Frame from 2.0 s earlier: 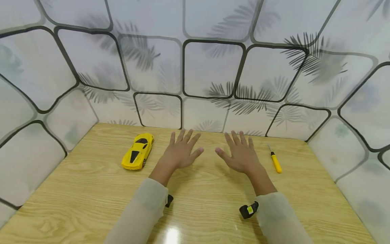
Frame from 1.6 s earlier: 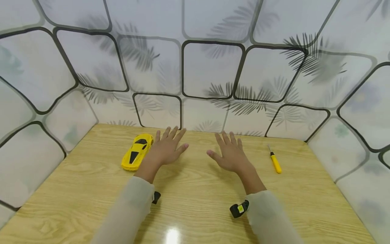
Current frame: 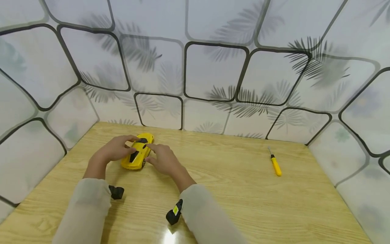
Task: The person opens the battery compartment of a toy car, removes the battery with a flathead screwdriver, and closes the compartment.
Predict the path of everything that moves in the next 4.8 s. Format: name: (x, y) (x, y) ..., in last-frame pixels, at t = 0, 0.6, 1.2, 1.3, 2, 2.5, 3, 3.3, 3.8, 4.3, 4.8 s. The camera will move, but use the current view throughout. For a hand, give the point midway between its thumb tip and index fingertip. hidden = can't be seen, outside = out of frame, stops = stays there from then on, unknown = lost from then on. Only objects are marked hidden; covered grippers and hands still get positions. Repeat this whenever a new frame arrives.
yellow toy car: (138, 152) (138, 151) (141, 151) (142, 151) (152, 151) (159, 151) (168, 151) (175, 151) (185, 152) (198, 154) (208, 156)
left hand: (139, 144) (137, 145) (140, 147) (142, 147) (151, 147) (158, 146) (167, 147) (174, 147) (185, 148) (197, 150) (208, 152)
right hand: (146, 152) (140, 154) (144, 154) (146, 154) (156, 155) (163, 155) (173, 155) (179, 155) (190, 157) (203, 158) (214, 161)

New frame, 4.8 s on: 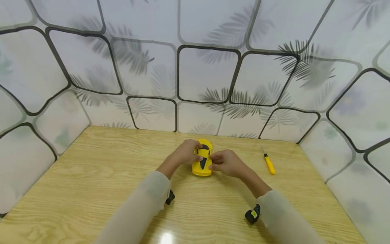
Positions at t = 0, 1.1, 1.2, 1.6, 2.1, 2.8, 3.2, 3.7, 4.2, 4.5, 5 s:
yellow toy car: (203, 157) (209, 160) (209, 160) (209, 162) (209, 163) (208, 161) (207, 161) (207, 163) stops
left hand: (203, 153) (208, 156) (208, 156) (207, 159) (206, 155) (204, 157) (203, 158) (197, 161) (198, 160) (201, 160) (198, 165)
right hand: (209, 162) (215, 163) (216, 163) (217, 163) (216, 163) (207, 174) (208, 174) (216, 172) (215, 167) stops

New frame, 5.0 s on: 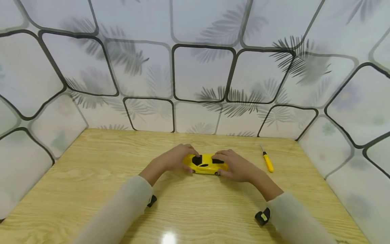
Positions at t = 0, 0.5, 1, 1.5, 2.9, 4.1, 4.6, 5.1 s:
yellow toy car: (207, 164) (206, 164) (206, 165) (206, 165) (204, 172) (203, 169) (203, 165) (202, 163)
left hand: (197, 164) (196, 165) (196, 166) (196, 166) (191, 174) (187, 170) (189, 163) (189, 155)
right hand: (214, 164) (214, 165) (215, 165) (216, 167) (214, 175) (216, 169) (217, 163) (220, 158)

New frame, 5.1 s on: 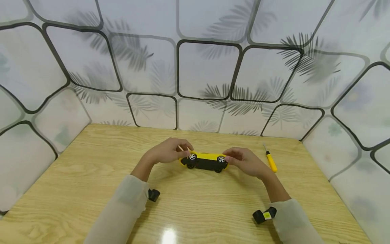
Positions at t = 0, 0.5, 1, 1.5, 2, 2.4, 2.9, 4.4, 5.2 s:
right hand: (223, 157) (223, 160) (224, 161) (223, 160) (224, 156) (226, 155) (225, 160) (225, 164) (214, 161)

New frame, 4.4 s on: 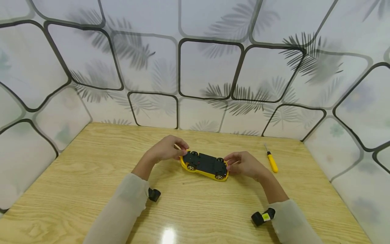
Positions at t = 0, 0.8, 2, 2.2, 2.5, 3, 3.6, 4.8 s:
left hand: (188, 151) (196, 156) (199, 166) (198, 165) (198, 165) (200, 167) (199, 162) (200, 163)
right hand: (226, 163) (215, 160) (215, 168) (216, 171) (216, 172) (213, 173) (210, 178) (212, 172)

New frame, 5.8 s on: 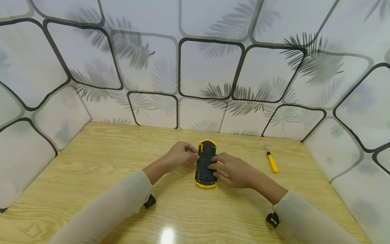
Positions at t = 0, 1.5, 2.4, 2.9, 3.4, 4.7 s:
right hand: (211, 171) (210, 156) (209, 155) (209, 157) stops

